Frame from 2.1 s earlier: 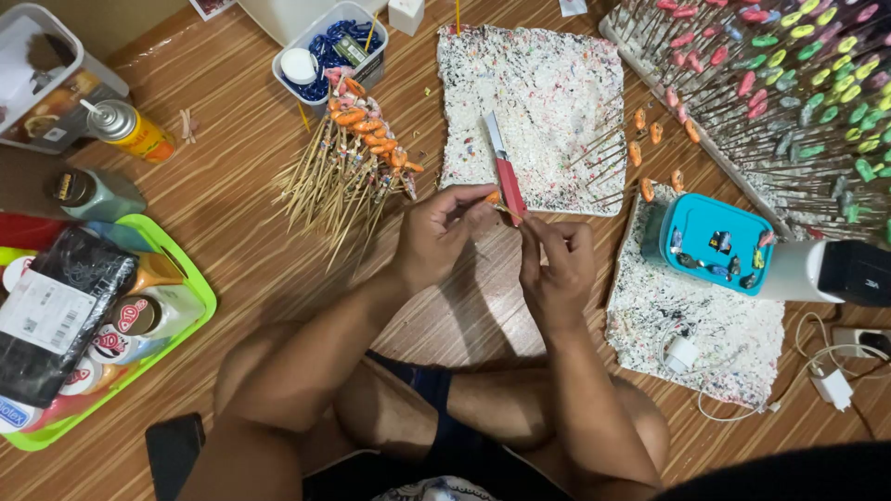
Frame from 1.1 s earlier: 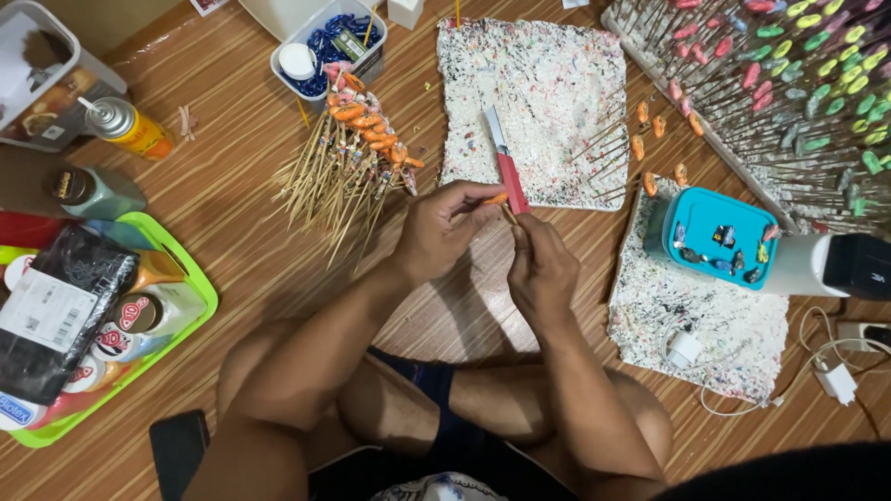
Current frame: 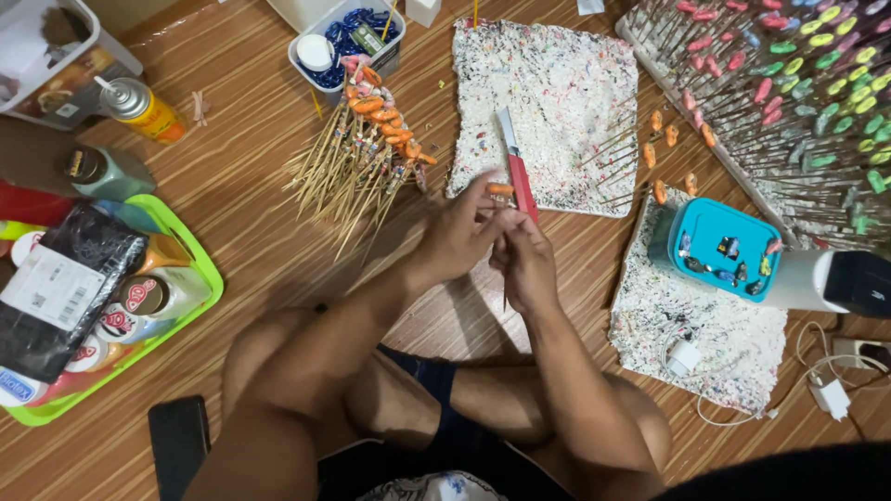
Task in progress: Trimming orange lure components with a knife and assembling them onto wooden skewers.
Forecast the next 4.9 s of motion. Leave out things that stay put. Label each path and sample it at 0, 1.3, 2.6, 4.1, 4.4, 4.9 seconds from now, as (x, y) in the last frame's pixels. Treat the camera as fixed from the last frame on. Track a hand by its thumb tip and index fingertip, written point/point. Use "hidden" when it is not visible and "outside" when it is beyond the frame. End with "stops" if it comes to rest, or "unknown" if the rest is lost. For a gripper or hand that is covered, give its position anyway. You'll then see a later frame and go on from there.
red utility knife: (517, 167) (517, 167) (519, 160) (730, 219) (710, 205) (713, 212)
orange lure on wooden skewer: (500, 192) (516, 201) (371, 72) hidden hidden hidden
orange lure on wooden skewer: (660, 192) (660, 192) (660, 192) (675, 178) (663, 174) (659, 159)
left hand: (510, 217)/(497, 172) (498, 204)/(511, 189) (404, 145)/(409, 142) (615, 201)/(613, 186) (633, 197)/(624, 178) (632, 182)/(632, 189)
right hand: (510, 220)/(504, 217) (490, 229)/(497, 215) (519, 209)/(525, 184) (703, 243)/(708, 238) (692, 222)/(697, 209) (692, 228)/(695, 217)

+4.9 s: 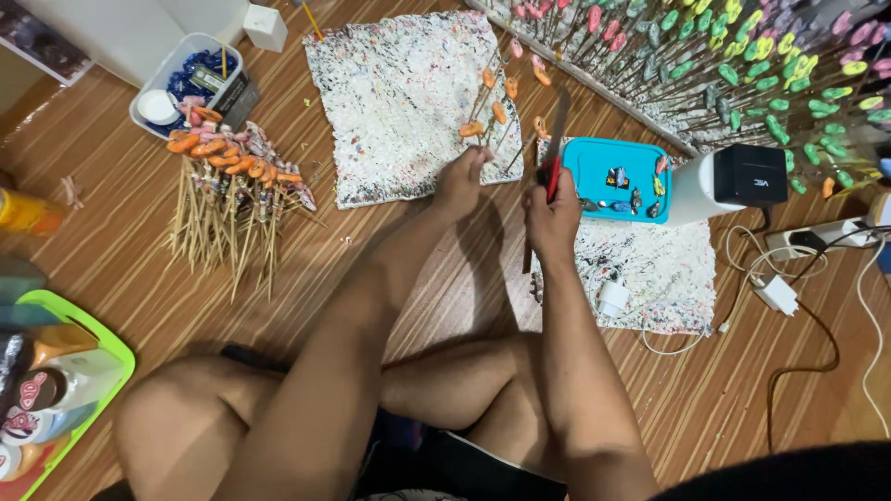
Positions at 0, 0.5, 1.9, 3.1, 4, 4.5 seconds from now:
red utility knife: (555, 164) (456, 195) (361, 265) (360, 271) (360, 246) (360, 242)
orange lure on wooden skewer: (472, 129) (401, 218) (261, 197) (250, 191) (278, 199) (274, 202)
left hand: (482, 156)/(490, 162) (367, 250)/(388, 237) (325, 218)/(333, 204) (317, 214)/(322, 203) (337, 226)/(335, 231) (334, 220)/(335, 217)
right hand: (538, 185)/(538, 174) (427, 206)/(427, 198) (377, 256)/(374, 212) (375, 260)/(373, 218) (365, 227)/(373, 186) (369, 224)/(375, 181)

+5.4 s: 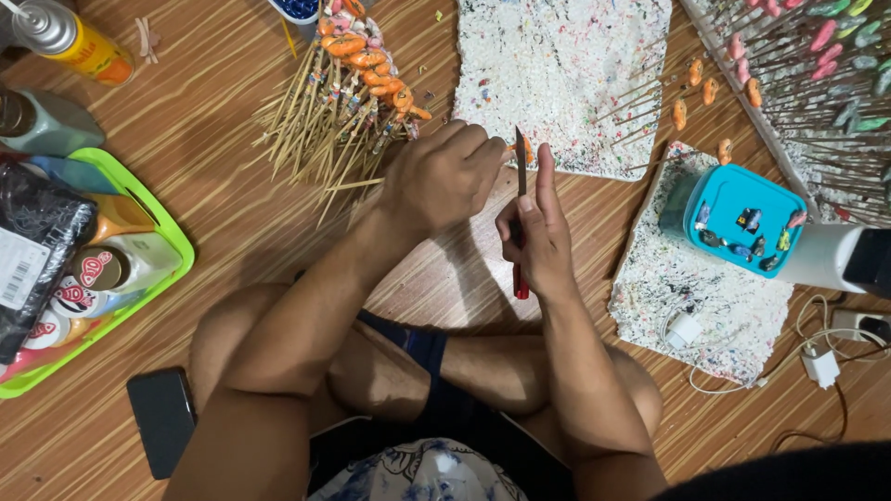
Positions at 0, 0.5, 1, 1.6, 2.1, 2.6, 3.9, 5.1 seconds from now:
red utility knife: (522, 212) (518, 217) (521, 220) (523, 226) (525, 225) (529, 223) (540, 206) (524, 223)
orange lure on wooden skewer: (523, 147) (526, 138) (516, 120) (527, 132) (534, 134) (542, 149) (559, 154) (528, 147)
left hand: (491, 149)/(487, 153) (485, 146)/(482, 146) (482, 140)/(479, 141) (481, 146)/(479, 152) (486, 149)/(486, 157) (491, 158)/(497, 168) (514, 169)/(513, 171) (497, 156)/(485, 163)
right hand: (529, 198)/(550, 145) (526, 201)/(546, 148) (525, 209)/(541, 154) (531, 217)/(544, 160) (532, 213)/(545, 158) (538, 204)/(548, 157) (554, 188)/(572, 133) (533, 215)/(556, 156)

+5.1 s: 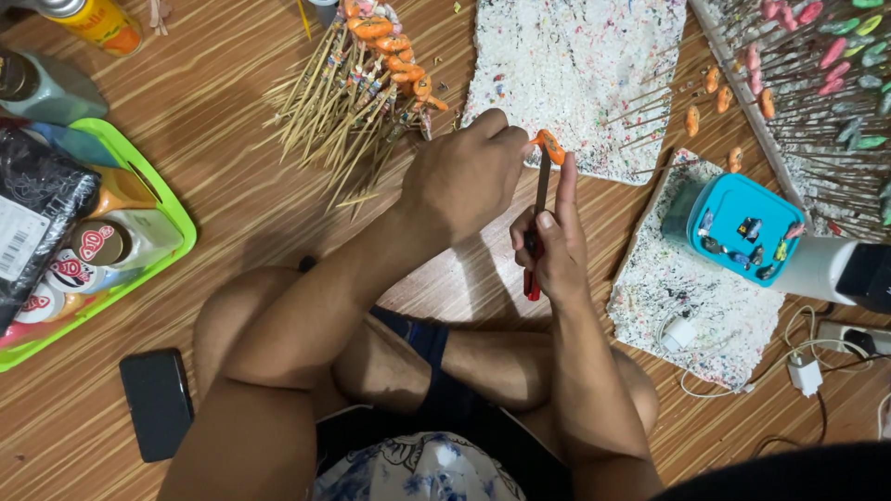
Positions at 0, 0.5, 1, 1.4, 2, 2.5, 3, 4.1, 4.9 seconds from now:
red utility knife: (537, 223) (537, 223) (553, 221) (558, 216) (566, 212) (552, 221) (539, 223) (599, 216) (584, 204)
orange lure on wooden skewer: (550, 146) (552, 147) (579, 165) (563, 186) (566, 181) (559, 154) (556, 151) (556, 184) (566, 191)
left hand: (519, 153)/(505, 160) (517, 153)/(512, 159) (538, 170)/(529, 175) (551, 201)/(541, 183) (544, 184)/(544, 177) (530, 158)/(525, 153) (522, 153)/(517, 145) (532, 185)/(546, 167) (552, 201)/(548, 199)
right hand: (548, 214)/(574, 157) (548, 215)/(573, 157) (564, 211)/(594, 151) (573, 204)/(607, 148) (583, 198)/(604, 141) (565, 214)/(591, 153) (551, 212)/(573, 154) (578, 213)/(605, 153) (577, 193)/(567, 189)

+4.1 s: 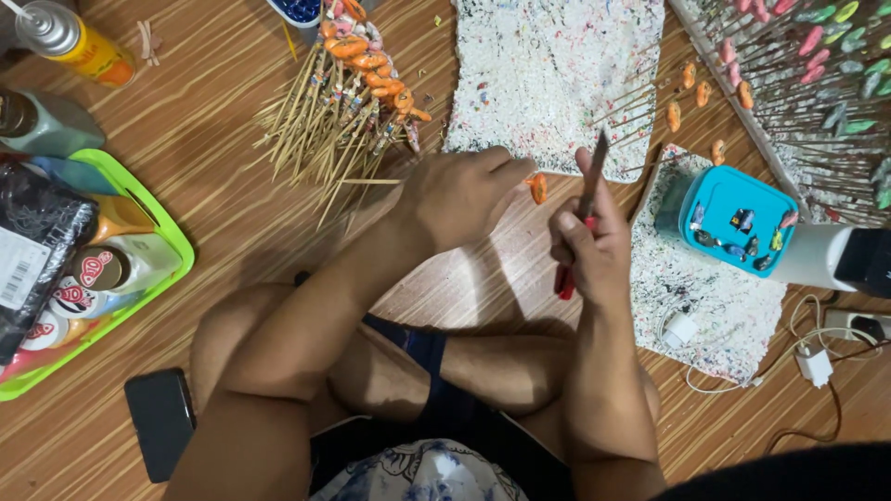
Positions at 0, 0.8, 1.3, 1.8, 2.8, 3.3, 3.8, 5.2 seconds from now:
red utility knife: (583, 216) (569, 204) (566, 202) (563, 206) (572, 202) (577, 201) (528, 223) (532, 216)
orange lure on wooden skewer: (537, 186) (549, 193) (546, 195) (549, 198) (538, 189) (546, 192) (536, 156) (530, 179)
left hand: (514, 190)/(526, 171) (533, 204)/(530, 202) (527, 214)/(526, 193) (530, 206)/(546, 193) (523, 203)/(524, 199) (524, 200)/(519, 190) (507, 167)/(501, 158) (519, 199)/(518, 166)
right hand: (562, 214)/(584, 154) (561, 194)/(552, 191) (559, 194)/(549, 179) (561, 184)/(550, 170) (545, 191)/(550, 182) (568, 186)/(558, 174) (540, 214)/(539, 161) (549, 199)/(556, 150)

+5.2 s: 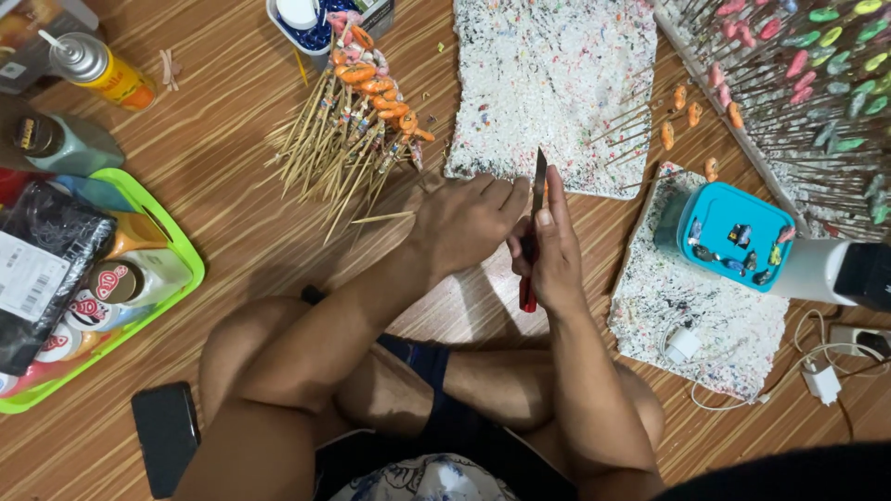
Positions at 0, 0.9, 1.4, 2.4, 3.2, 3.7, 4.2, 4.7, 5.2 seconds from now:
red utility knife: (533, 230) (598, 215) (596, 206) (523, 205) (626, 197) (674, 196) (676, 197) (617, 237) (648, 233)
orange lure on wooden skewer: (530, 193) (568, 196) (561, 176) (345, 26) hidden hidden hidden hidden hidden
orange lure on wooden skewer: (667, 135) (667, 135) (667, 135) (667, 135) (667, 135) (640, 119) (610, 176) (584, 243) (585, 240)
left hand: (520, 213)/(519, 181) (538, 207)/(520, 200) (502, 194)/(498, 187) (320, 100)/(329, 66) (563, 195)/(569, 182) (612, 146)/(610, 134) (583, 186)/(579, 192) (557, 260)/(569, 223) (568, 267)/(577, 242)
right hand: (549, 212)/(555, 167) (587, 196)/(578, 192) (591, 184)/(581, 175) (505, 211)/(512, 172) (604, 191)/(609, 180) (652, 189)/(659, 179) (653, 188)/(666, 172) (601, 221)/(593, 226) (609, 228)/(613, 221)

